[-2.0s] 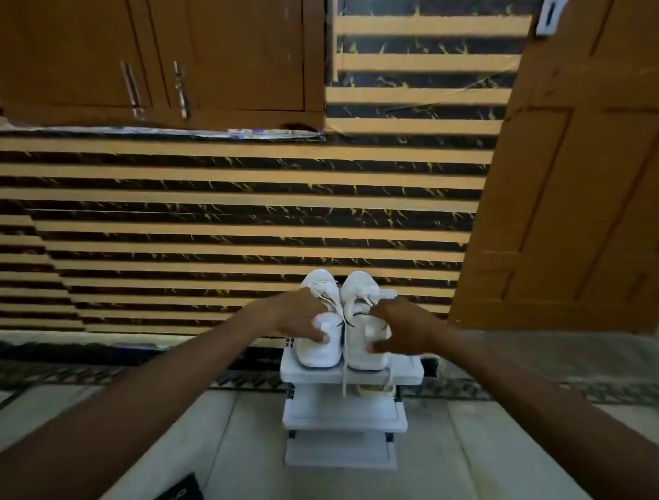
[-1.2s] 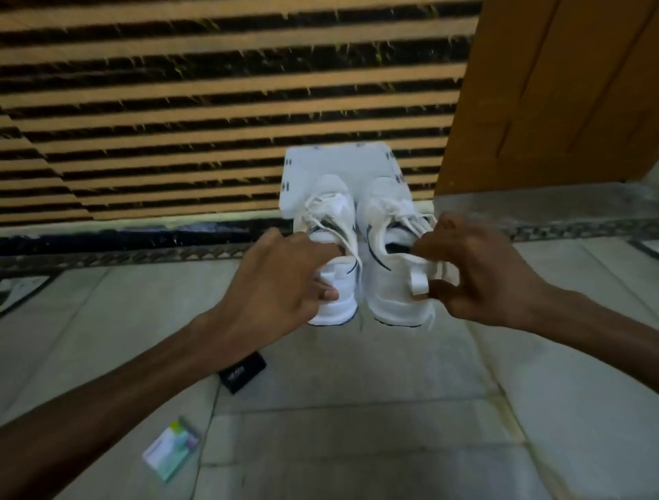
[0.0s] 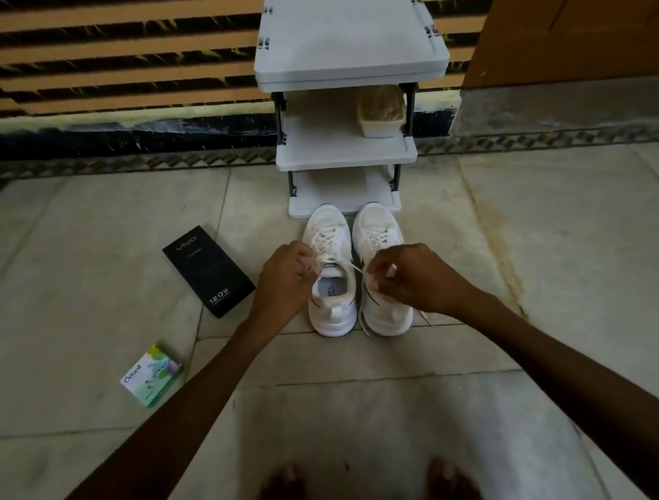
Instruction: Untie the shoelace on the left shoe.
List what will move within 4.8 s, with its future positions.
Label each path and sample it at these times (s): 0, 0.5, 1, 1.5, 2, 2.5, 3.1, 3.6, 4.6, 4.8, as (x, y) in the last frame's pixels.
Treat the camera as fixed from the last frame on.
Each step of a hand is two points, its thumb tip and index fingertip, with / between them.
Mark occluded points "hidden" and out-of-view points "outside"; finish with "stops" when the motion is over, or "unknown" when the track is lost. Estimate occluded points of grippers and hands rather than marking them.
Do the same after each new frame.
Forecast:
left hand: (315, 266)/(313, 260) (335, 219)/(339, 229) (306, 245)/(274, 216) (316, 270)/(305, 241) (322, 267)/(306, 243) (319, 265)/(302, 241) (318, 266)/(299, 242) (314, 267)/(295, 240) stops
right hand: (373, 286)/(370, 275) (339, 273)/(346, 264) (351, 221)/(351, 210) (366, 282)/(368, 254) (359, 263)/(363, 248) (341, 282)/(328, 265) (336, 279)/(322, 265) (333, 277)/(339, 272) (323, 270)/(324, 275) (329, 272)/(323, 274)

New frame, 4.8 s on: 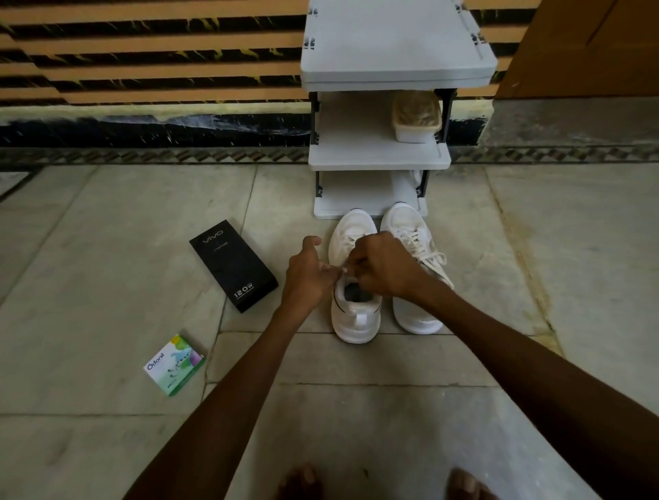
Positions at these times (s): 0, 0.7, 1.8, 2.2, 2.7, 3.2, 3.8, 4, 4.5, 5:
white sneaker: (355, 276) (358, 278) (349, 278) (349, 279) (348, 280) (348, 281) (350, 286) (350, 286) (352, 285) (346, 286)
left hand: (342, 270)/(320, 240) (344, 272)/(357, 251) (320, 228)/(326, 224) (348, 273)/(347, 264) (316, 239)/(322, 241) (332, 253)/(331, 253) (331, 257)/(316, 251) (305, 271)/(298, 244) (342, 273)/(333, 258) (327, 272)/(301, 256)
right hand: (358, 274)/(351, 275) (387, 243)/(384, 244) (368, 281)/(368, 286) (361, 283)/(360, 283) (364, 283)/(363, 284) (366, 280)/(365, 274) (392, 276)/(400, 269) (399, 299)/(413, 251) (386, 271)/(395, 258) (371, 271)/(376, 253)

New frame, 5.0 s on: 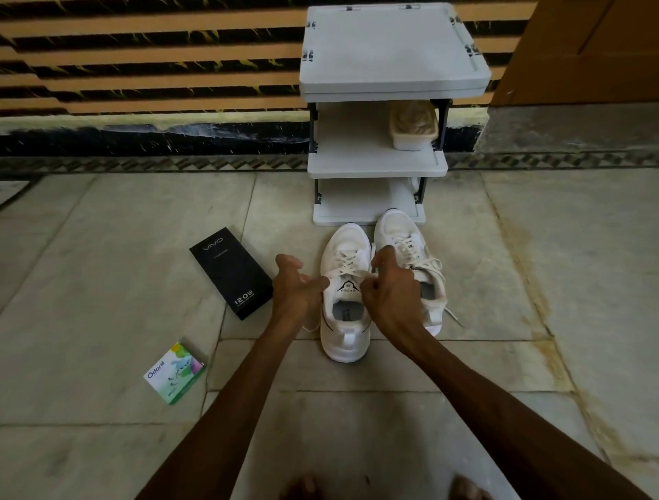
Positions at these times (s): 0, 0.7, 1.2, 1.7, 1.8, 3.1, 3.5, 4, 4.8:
left hand: (327, 279)/(301, 263) (329, 281)/(308, 259) (332, 281)/(313, 259) (331, 282)/(313, 261) (331, 283)/(313, 262) (335, 288)/(341, 271) (350, 258)/(355, 263) (343, 281)/(348, 277) (350, 272)/(347, 259)
right hand: (370, 278)/(375, 260) (355, 282)/(364, 265) (338, 276)/(345, 263) (364, 239)/(357, 246) (344, 266)/(343, 269) (363, 281)/(372, 296) (358, 279)/(370, 296) (356, 280)/(364, 294) (361, 281)/(368, 291)

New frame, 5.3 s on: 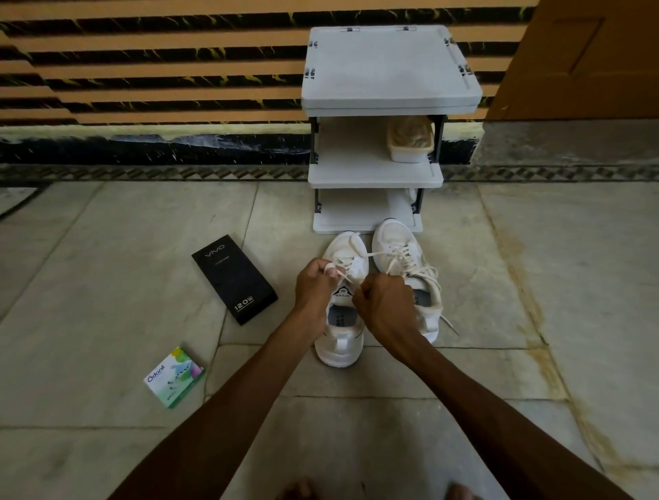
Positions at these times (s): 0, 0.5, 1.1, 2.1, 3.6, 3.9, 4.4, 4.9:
left hand: (335, 273)/(342, 271) (314, 267)/(316, 264) (321, 289)/(298, 266) (330, 290)/(316, 265) (327, 294)/(318, 273) (331, 289)/(336, 273) (330, 294)/(348, 285) (346, 267)/(352, 267)
right hand: (357, 288)/(363, 295) (359, 297)/(364, 303) (366, 288)/(373, 303) (343, 289)/(341, 281) (348, 277)/(346, 277) (357, 254)/(353, 248) (367, 292)/(375, 308) (361, 290)/(368, 307)

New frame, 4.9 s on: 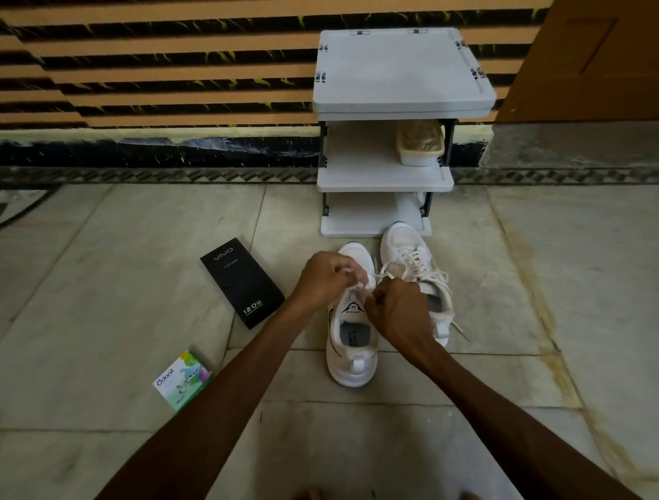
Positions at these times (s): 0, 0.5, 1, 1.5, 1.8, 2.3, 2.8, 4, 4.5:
left hand: (357, 271)/(363, 272) (357, 297)/(348, 279) (336, 256)/(345, 259) (360, 288)/(357, 288) (332, 274)/(334, 270) (322, 278)/(321, 274) (322, 279)/(330, 276) (333, 297)/(332, 298) (337, 294)/(330, 302)
right hand: (371, 294)/(378, 312) (368, 293)/(373, 307) (372, 297)/(375, 311) (373, 296)/(377, 309) (371, 295)/(376, 309) (370, 304)/(375, 308) (360, 294)/(364, 281) (362, 311)/(357, 282) (352, 321)/(344, 283)

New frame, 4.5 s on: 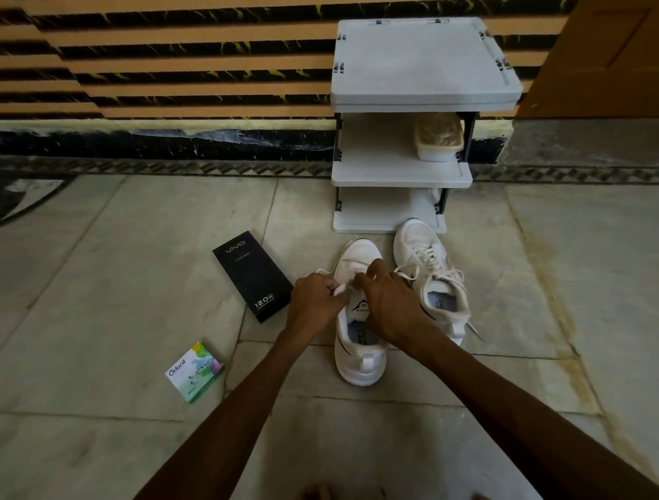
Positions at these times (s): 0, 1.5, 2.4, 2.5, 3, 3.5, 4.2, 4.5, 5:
left hand: (350, 290)/(343, 298) (346, 295)/(342, 303) (347, 297)/(345, 292) (346, 296)/(344, 284) (346, 297)/(344, 292) (344, 295)/(348, 287) (357, 299)/(363, 283) (350, 282)/(349, 275) (322, 240)/(335, 235)
right hand: (365, 318)/(357, 279) (365, 265)/(365, 266) (379, 248)/(374, 264) (379, 248)/(376, 266) (400, 266)/(398, 267) (407, 258)/(410, 254) (380, 274)/(393, 274) (382, 299)/(392, 308) (385, 298)/(391, 310)

